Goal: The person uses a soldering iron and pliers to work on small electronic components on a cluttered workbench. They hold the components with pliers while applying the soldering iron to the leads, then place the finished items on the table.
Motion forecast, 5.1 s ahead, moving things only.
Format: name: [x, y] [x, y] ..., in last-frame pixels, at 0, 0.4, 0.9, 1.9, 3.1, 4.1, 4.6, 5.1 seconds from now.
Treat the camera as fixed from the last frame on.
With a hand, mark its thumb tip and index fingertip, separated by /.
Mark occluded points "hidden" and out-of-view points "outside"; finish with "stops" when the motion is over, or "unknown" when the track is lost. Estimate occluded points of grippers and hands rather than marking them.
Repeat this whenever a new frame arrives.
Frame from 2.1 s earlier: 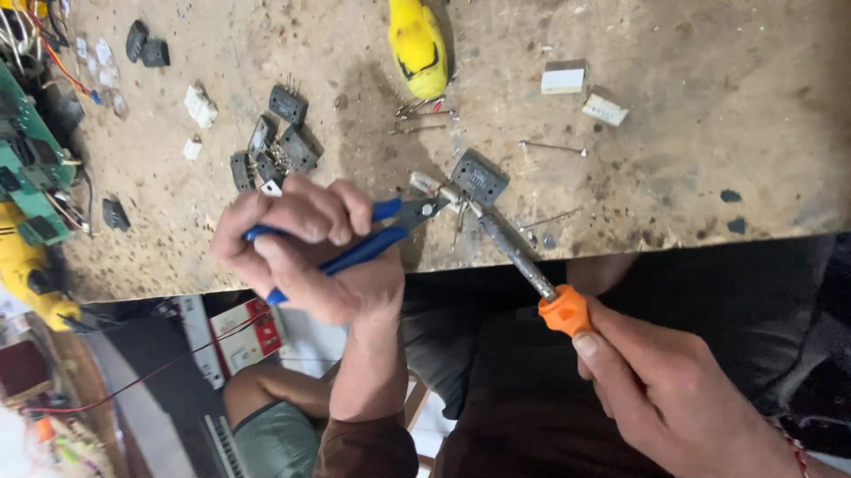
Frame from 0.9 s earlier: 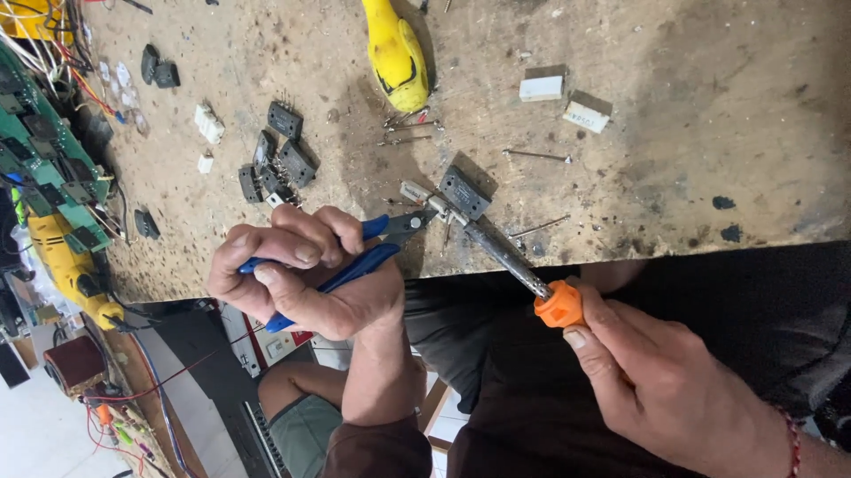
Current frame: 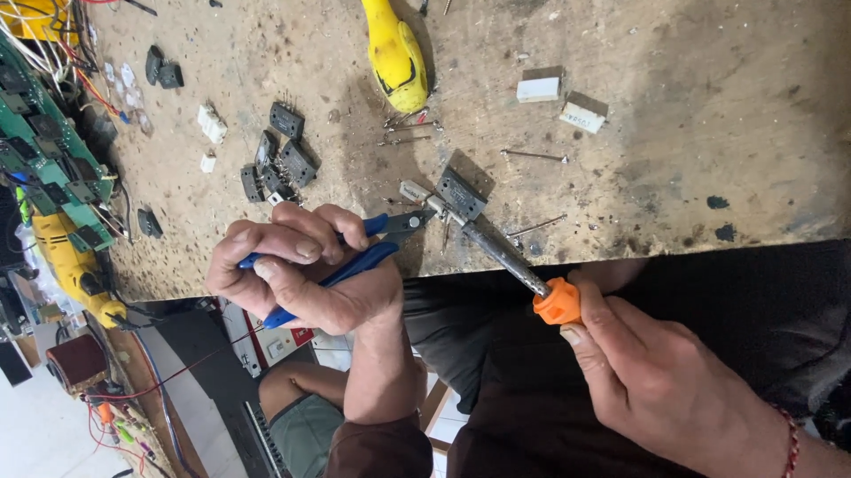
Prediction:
blue-handled cutting pliers: [363, 246] [359, 243] [358, 240] [358, 241] [355, 245] [352, 247] [351, 250] [321, 267]
black power transistor with metal back: [461, 194] [461, 195] [462, 194] [462, 194] [458, 199] [455, 202] [448, 208] [415, 236]
joined pair of white ceramic resistors: [425, 199] [426, 199] [428, 200] [428, 200] [423, 204] [422, 205] [417, 208] [380, 242]
left hand: [260, 266]/[255, 249] [257, 250]/[254, 235] [269, 235]/[307, 240] [268, 237]/[304, 240] [259, 246]/[270, 234] [257, 249]/[248, 235] [256, 256]/[244, 238] [239, 250]/[238, 232]
right hand: [571, 339]/[576, 282] [567, 341]/[576, 283] [576, 340]/[575, 281] [574, 340]/[576, 283] [578, 338]/[563, 288] [587, 326]/[598, 357] [584, 334]/[562, 287] [578, 335]/[567, 297]

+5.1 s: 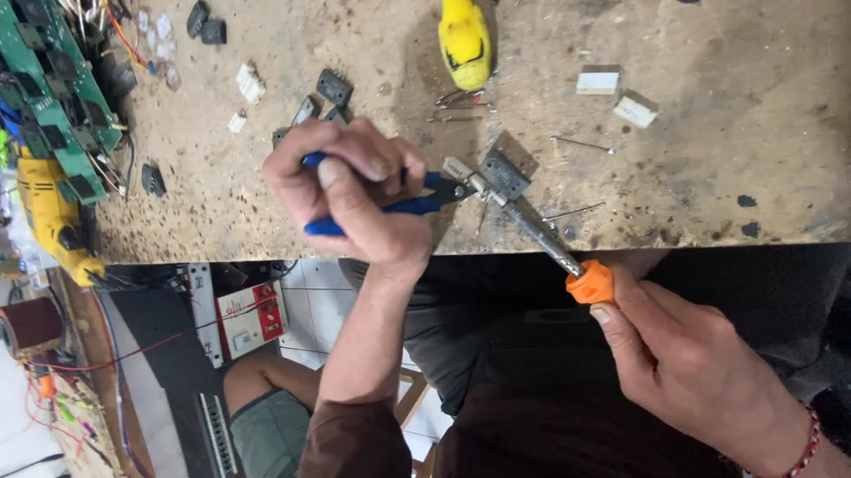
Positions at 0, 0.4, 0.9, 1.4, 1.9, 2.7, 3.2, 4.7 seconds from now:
soldering iron with orange handle: [588, 280] [607, 278] [594, 303] [595, 299] [604, 296] [589, 294] [586, 296] [579, 298]
blue-handled cutting pliers: [406, 194] [377, 201] [366, 215] [385, 209] [383, 189] [382, 193] [377, 190] [397, 192]
black power transistor with metal back: [504, 174] [463, 193] [443, 195] [454, 181] [456, 157] [446, 155] [440, 150] [464, 157]
left hand: [331, 165]/[338, 144] [310, 166]/[314, 142] [298, 190]/[295, 168] [328, 178]/[327, 152] [319, 165]/[319, 145] [321, 180]/[324, 159] [324, 184]/[324, 166] [343, 180]/[337, 153]
right hand: [605, 314]/[598, 278] [619, 317]/[618, 275] [606, 343]/[604, 288] [609, 337]/[612, 279] [616, 328]/[626, 278] [596, 330]/[613, 275] [592, 328]/[611, 277] [583, 338]/[597, 282]

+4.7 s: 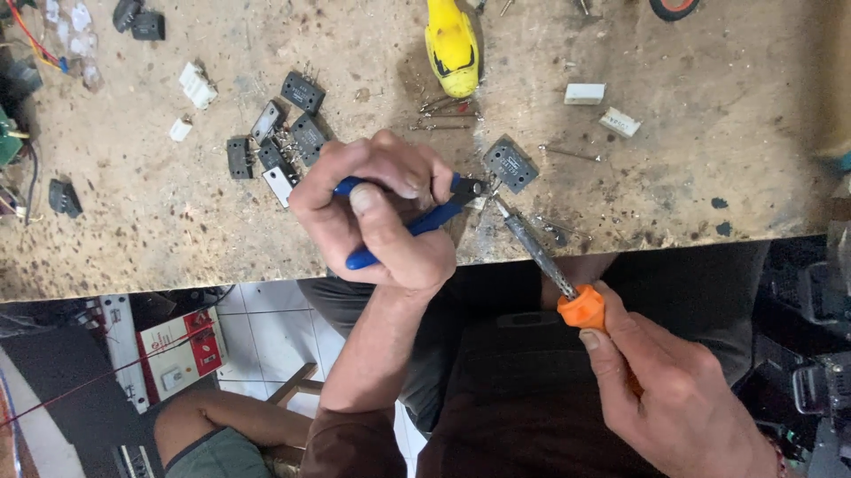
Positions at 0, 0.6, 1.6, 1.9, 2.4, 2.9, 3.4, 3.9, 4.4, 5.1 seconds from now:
soldering iron with orange handle: [580, 304] [601, 291] [682, 279] [613, 300] [679, 294] [623, 311] [636, 306] [640, 290] stops
blue-handled cutting pliers: [429, 204] [397, 232] [469, 115] [428, 134] [517, 206] [487, 126] [464, 178] [444, 109] [437, 217] [472, 359]
black power transistor with metal back: [509, 165] [521, 167] [536, 182] [536, 184] [538, 186] [541, 187] [522, 184] [507, 177] [541, 241] [542, 243]
joined pair of white ceramic resistors: [475, 200] [460, 202] stops
left hand: [366, 192]/[363, 161] [322, 218]/[314, 184] [473, 44]/outside [404, 64]/[431, 13] [503, 133]/[547, 89] [466, 32]/outside [447, 102]/[472, 58] [415, 36]/[428, 32] [383, 145]/[395, 111] [428, 360]/[409, 331]
right hand: [588, 344]/[596, 287] [616, 334]/[613, 285] [696, 320]/[695, 260] [628, 341]/[620, 289] [690, 341]/[694, 291] [631, 353]/[638, 301] [647, 339]/[652, 287] [649, 323]/[672, 274] [645, 320]/[672, 273] [641, 323]/[668, 274]

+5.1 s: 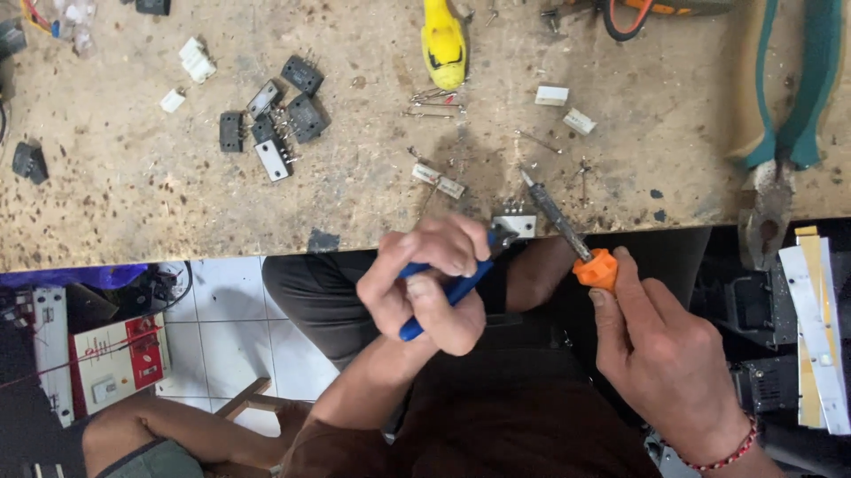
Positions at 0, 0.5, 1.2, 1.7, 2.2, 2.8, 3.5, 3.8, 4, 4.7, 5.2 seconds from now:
soldering iron with orange handle: [594, 267] [597, 279] [610, 289] [603, 292] [625, 284] [623, 290] [624, 287] [620, 293] stops
blue-handled cutting pliers: [461, 276] [444, 219] [469, 215] [471, 210] [477, 210] [480, 215] [479, 210] [471, 212] stops
left hand: [421, 282]/[410, 245] [401, 219]/[392, 190] [423, 262]/[414, 235] [430, 247]/[427, 228] [429, 229]/[420, 199] [423, 220]/[416, 195] [421, 208]/[415, 183] [413, 200]/[401, 178] [413, 200]/[402, 182] [411, 198]/[401, 177] [407, 198]/[399, 171]
right hand: [597, 296]/[620, 251] [602, 309]/[616, 258] [623, 317]/[625, 266] [611, 321]/[618, 270] [642, 323]/[642, 257] [635, 326]/[639, 266] [636, 331]/[640, 262] [630, 328]/[647, 264] [628, 339]/[644, 273] [630, 335]/[636, 266] [626, 323]/[646, 265]

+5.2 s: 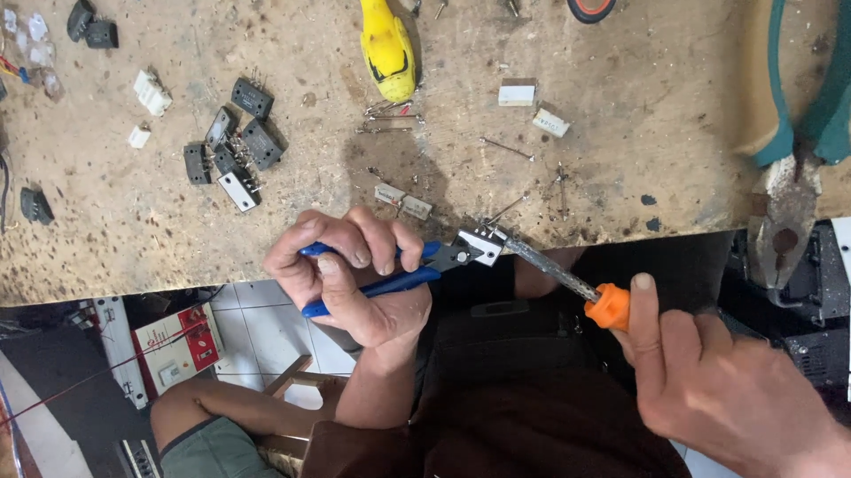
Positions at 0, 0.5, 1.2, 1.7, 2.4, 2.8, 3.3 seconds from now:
soldering iron with orange handle: [606, 304] [607, 307] [621, 307] [548, 273] [419, 272] [538, 290] [637, 281]
blue-handled cutting pliers: [398, 268] [387, 263] [373, 277] [373, 313] [262, 330] [176, 329] [209, 248]
black power transistor with metal back: [480, 246] [476, 248] [476, 249] [474, 258] [379, 254] [352, 255] [352, 255]
left hand: [328, 264]/[315, 236] [317, 244]/[313, 215] [303, 275]/[287, 242] [323, 304]/[303, 279] [212, 329]/[184, 315] [114, 330]/[67, 355] [135, 240]/[93, 226]
right hand: [621, 337]/[641, 276] [614, 340]/[643, 274] [626, 344]/[647, 291] [502, 293]/[537, 268] [403, 307]/[431, 308] [502, 318]/[514, 293] [604, 304]/[641, 312]

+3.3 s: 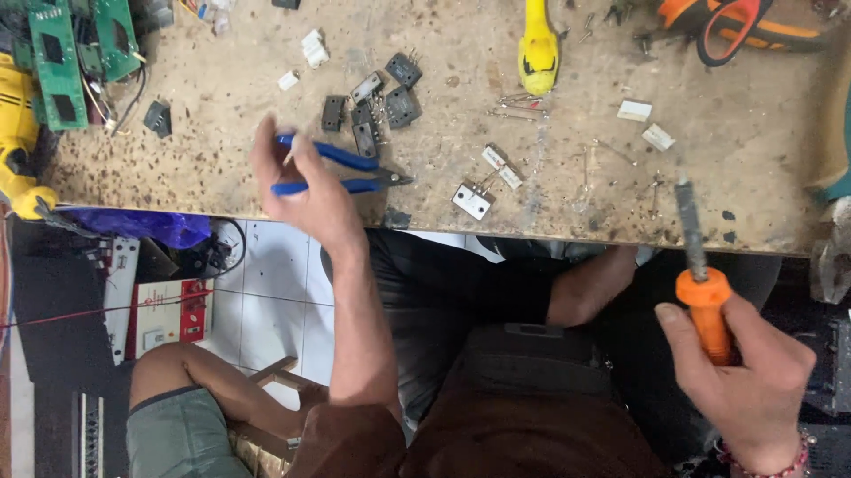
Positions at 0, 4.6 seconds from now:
soldering iron with orange handle: [702, 287] [824, 304]
blue-handled cutting pliers: [342, 170] [446, 190]
left hand: [293, 143]/[267, 122] [473, 215]/[413, 195]
right hand: [666, 305]/[700, 316] [803, 322]/[811, 312]

